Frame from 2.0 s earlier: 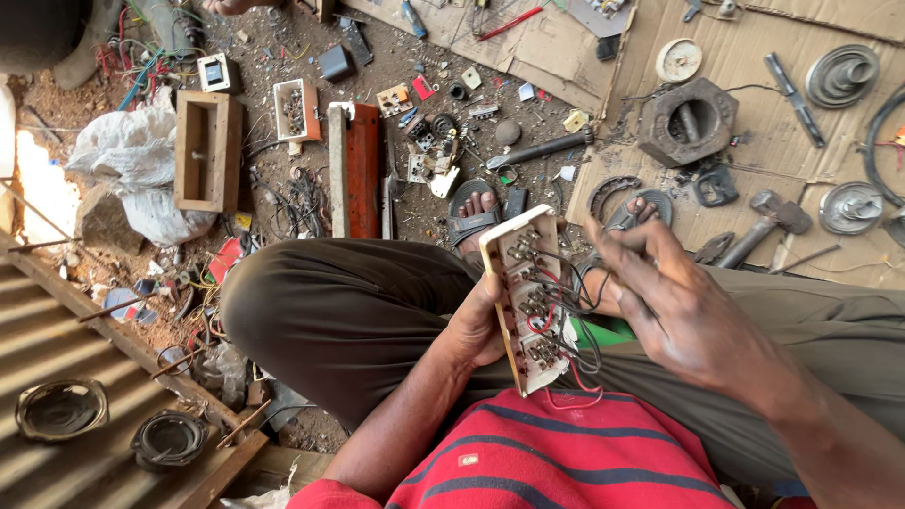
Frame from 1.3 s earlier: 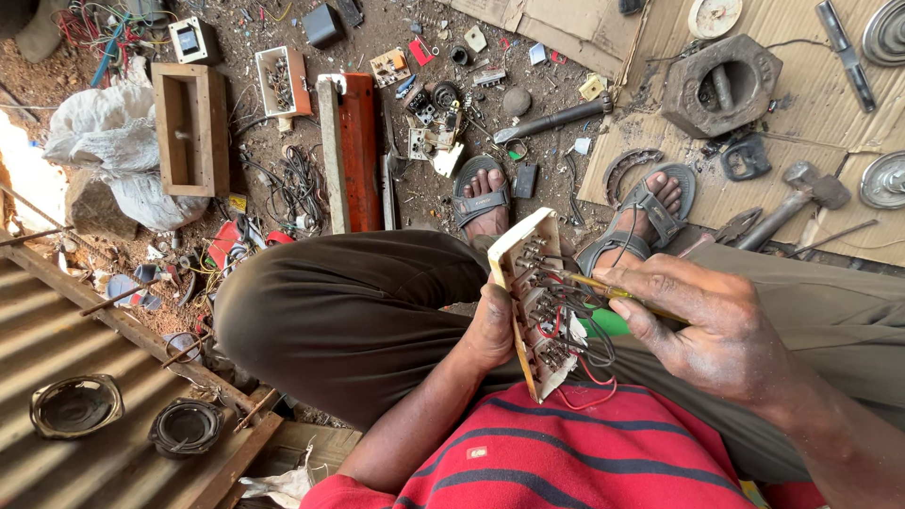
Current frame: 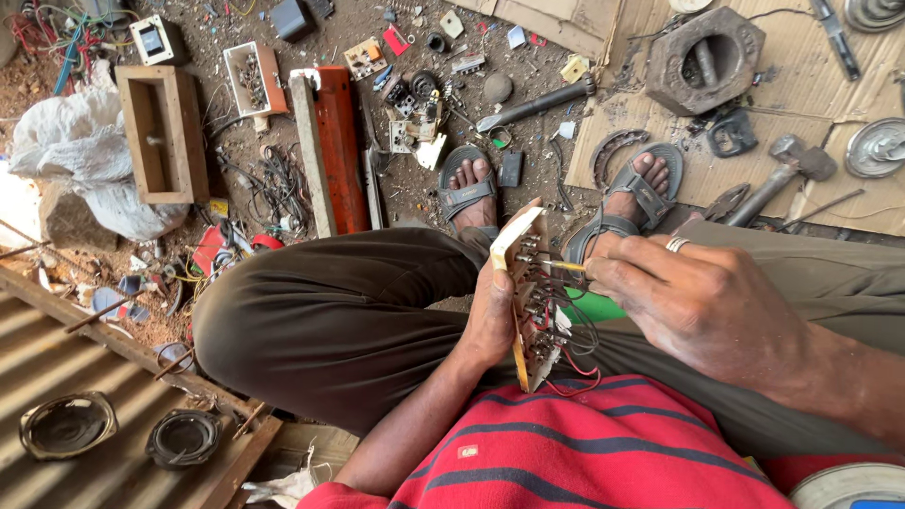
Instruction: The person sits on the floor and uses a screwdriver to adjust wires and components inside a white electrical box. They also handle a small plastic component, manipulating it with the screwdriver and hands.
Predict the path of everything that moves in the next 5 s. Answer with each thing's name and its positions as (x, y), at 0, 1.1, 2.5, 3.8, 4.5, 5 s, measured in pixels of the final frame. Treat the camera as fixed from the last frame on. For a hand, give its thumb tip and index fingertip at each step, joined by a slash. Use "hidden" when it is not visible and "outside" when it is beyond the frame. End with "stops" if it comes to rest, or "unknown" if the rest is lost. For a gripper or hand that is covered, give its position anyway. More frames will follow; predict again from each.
white switchboard box with wires: (530, 298) (533, 298) (549, 302) (544, 305) (545, 304) (485, 289)
yellow-handled screwdriver: (580, 269) (603, 260) (569, 276) (614, 254) (621, 251) (682, 270)
left hand: (499, 279)/(534, 214) (493, 267)/(539, 252) (497, 259)/(555, 250) (493, 272)/(528, 285) (495, 265)/(543, 252) (420, 250)/(478, 225)
right hand: (617, 301)/(597, 268) (615, 285)/(610, 251) (558, 291)/(557, 256) (588, 272)/(590, 252) (601, 270)/(606, 251) (637, 274)/(650, 270)

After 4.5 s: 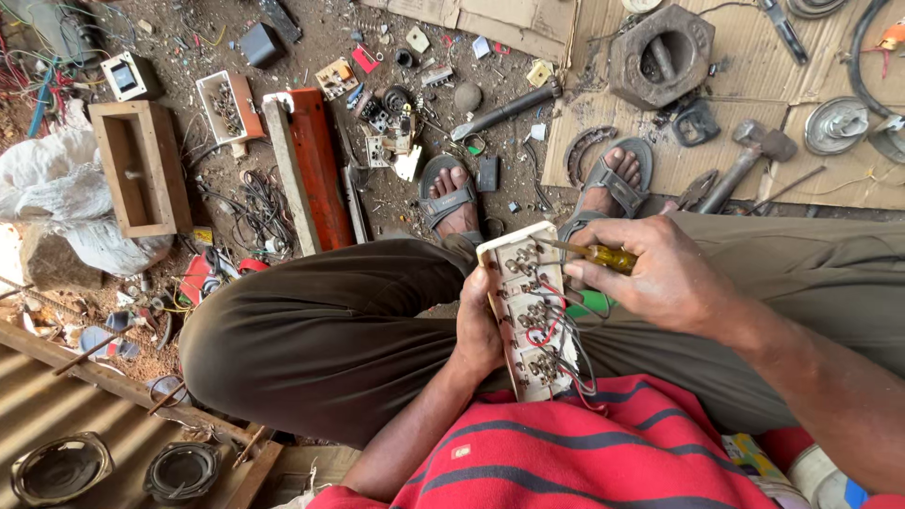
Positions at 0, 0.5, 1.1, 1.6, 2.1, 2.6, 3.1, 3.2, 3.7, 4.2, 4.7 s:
white switchboard box with wires: (529, 311) (470, 301) (461, 303) (451, 311) (509, 310) (501, 318) (499, 313) (500, 314) (501, 322) (511, 341) (512, 338)
yellow-handled screwdriver: (594, 253) (651, 267) (671, 161) (604, 163) (507, 292) (553, 271) (538, 286) (539, 287) (537, 293) (530, 286) (522, 298)
left hand: (477, 277)/(523, 261) (402, 269)/(458, 240) (373, 271)/(442, 232) (352, 275)/(426, 222) (441, 276)/(481, 241) (428, 280)/(484, 217) (439, 293)/(482, 223) (440, 294)/(481, 225) (449, 301)/(487, 231) (466, 304)/(502, 247) (460, 290)/(503, 241)
right hand: (577, 273)/(580, 254) (610, 274)/(622, 270) (646, 164)/(656, 154) (573, 172)/(593, 160) (492, 295)/(483, 275) (559, 284)/(540, 255) (554, 300)/(542, 273) (555, 306)/(541, 275) (554, 322)/(537, 279) (576, 308)/(539, 274) (567, 329)/(544, 308)

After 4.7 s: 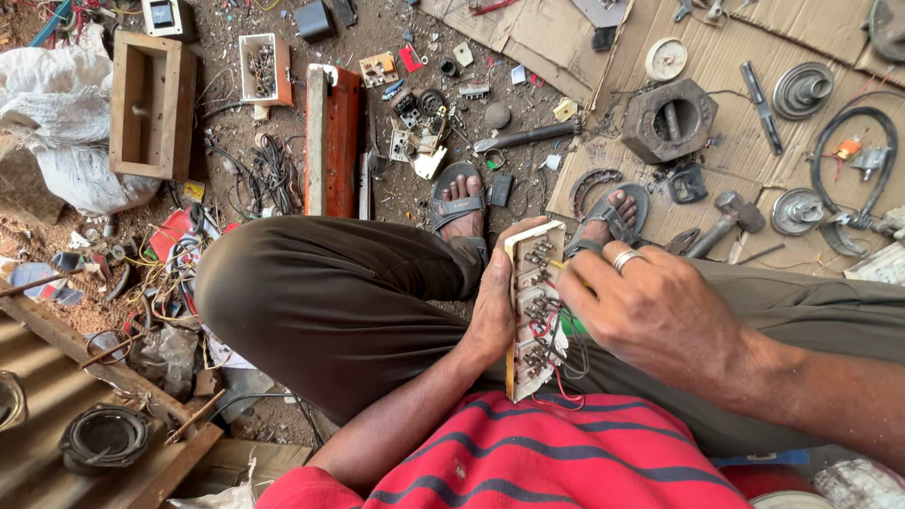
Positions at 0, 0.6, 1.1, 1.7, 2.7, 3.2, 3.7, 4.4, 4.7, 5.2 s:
white switchboard box with wires: (536, 310) (531, 298) (526, 293) (524, 294) (526, 294) (525, 293) (526, 298) (528, 304) stops
yellow-handled screwdriver: (561, 267) (582, 262) (580, 248) (569, 234) (563, 239) (563, 241) (637, 227) (583, 241) (632, 141) (563, 138)
short black wire: hidden hidden hidden hidden hidden hidden (622, 280) (621, 244) (621, 234) (659, 253)
left hand: (500, 252)/(542, 221) (485, 242)/(532, 217) (478, 240)/(528, 227) (474, 244)/(520, 232) (477, 243)/(516, 225) (474, 237)/(519, 215) (472, 229)/(531, 214) (479, 234)/(534, 224) (480, 237)/(533, 223) (488, 234)/(538, 222)
right hand: (598, 302)/(581, 279) (582, 299)/(573, 257) (587, 281)/(590, 232) (589, 283)/(587, 229) (583, 286)/(583, 235) (583, 279)/(573, 246) (626, 241)/(626, 216) (554, 245)/(560, 234) (600, 148)/(598, 145) (535, 142)/(548, 141)

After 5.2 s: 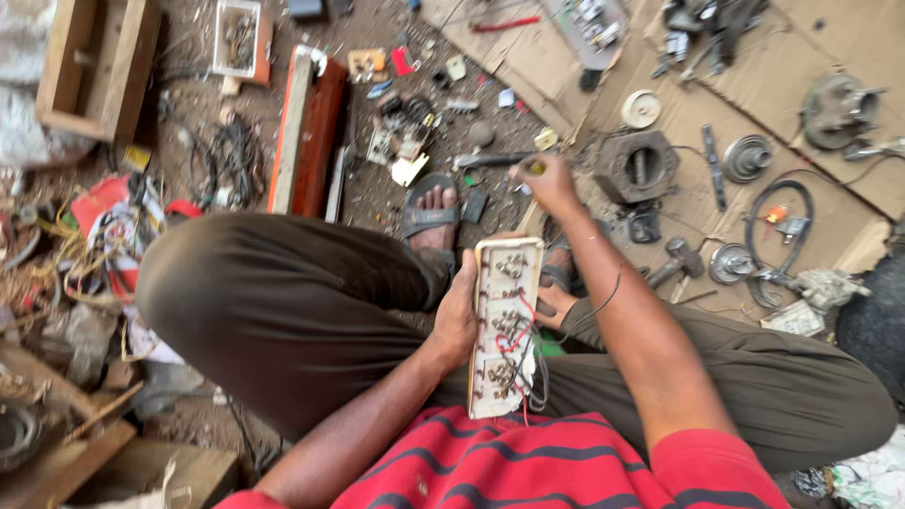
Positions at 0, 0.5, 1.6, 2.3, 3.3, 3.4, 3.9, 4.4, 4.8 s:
yellow-handled screwdriver: (536, 167) (551, 287) (598, 278) (603, 271) (571, 300) (565, 305) (573, 322) (582, 321) (575, 327)
small white socket block: hidden hidden (542, 275) (550, 271) (534, 286) (528, 291) stops
left hand: (466, 258)/(514, 250) (471, 256)/(517, 252) (475, 248)/(526, 246) (470, 241)/(527, 232) (497, 267)/(521, 236) (491, 266)/(521, 235) (487, 265)/(523, 236) (500, 275)/(495, 223) (513, 277)/(515, 242)
right hand: (510, 167)/(521, 167) (521, 304)/(530, 266) (553, 291)/(543, 254) (564, 279)/(547, 246) (525, 304)/(519, 274) (520, 312)/(514, 280) (520, 319)/(525, 277) (521, 318)/(535, 270) (519, 318)/(533, 284)

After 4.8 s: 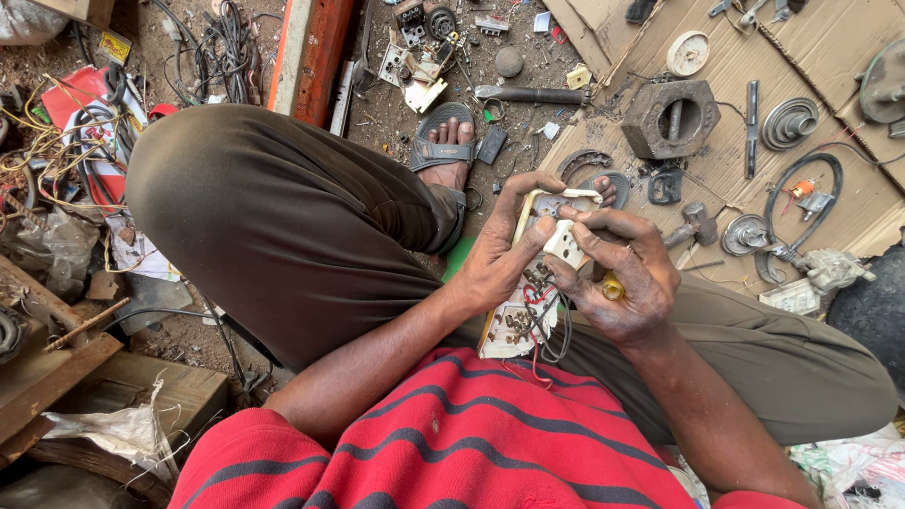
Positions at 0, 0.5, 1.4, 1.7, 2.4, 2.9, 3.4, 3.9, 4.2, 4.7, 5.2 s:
white switchboard box with wires: (530, 276) (530, 280) (538, 281) (544, 282) stops
yellow-handled screwdriver: (611, 286) (613, 284) (639, 278) (632, 280) (630, 284) (616, 281) (618, 282) (617, 281) (625, 276) (642, 275) (630, 273)
small white socket block: (566, 245) (558, 245) (583, 235) (584, 235) (578, 252) (575, 251) (577, 250) (576, 249) (574, 250) (584, 250) (581, 248)
left hand: (548, 223)/(554, 186) (543, 232)/(559, 192) (563, 264)/(588, 207) (564, 246)/(587, 210) (566, 251)/(586, 229) (569, 261)/(581, 231) (568, 262)/(579, 232) (564, 265)/(576, 229) (566, 266)/(574, 235) (573, 275)/(571, 238) (571, 264)/(567, 242)
right hand: (549, 269)/(575, 233) (540, 280)/(568, 242) (566, 264)/(603, 229) (582, 255)/(598, 228) (589, 254)/(602, 234) (582, 265)/(603, 239) (581, 269)/(599, 242) (586, 263)/(600, 244) (602, 264)/(600, 244) (585, 271)/(590, 238) (583, 261)/(584, 238)

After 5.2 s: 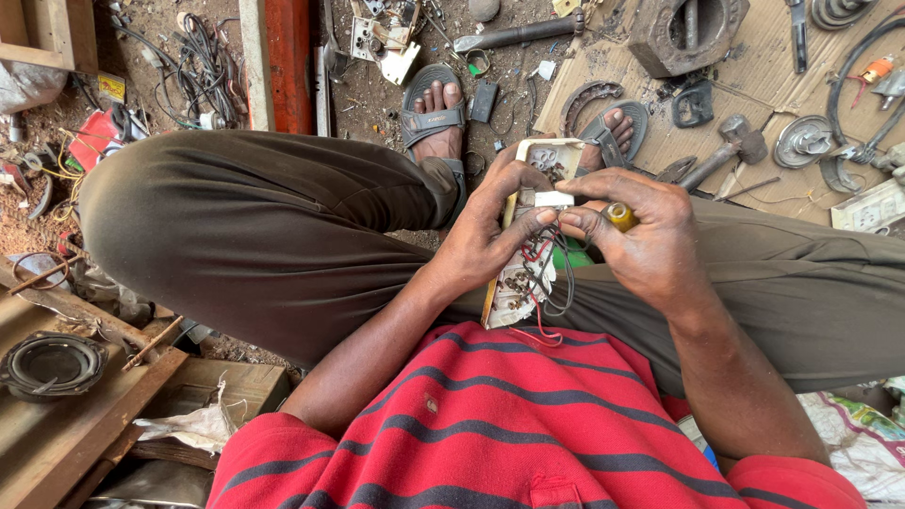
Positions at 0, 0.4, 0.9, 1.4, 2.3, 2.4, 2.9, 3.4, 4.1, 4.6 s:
white switchboard box with wires: (530, 236) (531, 237) (537, 230) (541, 216) (547, 181) (574, 178) (667, 161) (659, 165) (664, 132) (662, 93)
yellow-handled screwdriver: (618, 216) (610, 215) (657, 190) (625, 183) (585, 199) (620, 179) hidden hidden hidden hidden
small white socket block: (554, 201) (548, 202) (540, 195) (461, 142) outside stops
bunch of small metal screws and terminals: hidden hidden (559, 169) (567, 173) (504, 151) (505, 158) (497, 152) (423, 132) outside outside
left hand: (552, 218)/(546, 194) (549, 214)/(536, 198) (529, 197)/(538, 186) (448, 138)/(464, 132) (494, 111)/(545, 90) (494, 106)/(545, 87) (481, 114)/(517, 100) (415, 108)/(430, 79) (10, 3)/outside outside
right hand: (563, 212)/(561, 187) (562, 203)/(563, 184) (610, 172)/(604, 156) (587, 177)/(586, 133) (537, 209)/(564, 127) (584, 181)/(583, 128) (747, 120)/(653, 108) (751, 103)/(659, 90) (735, 63)/(670, 43) outside

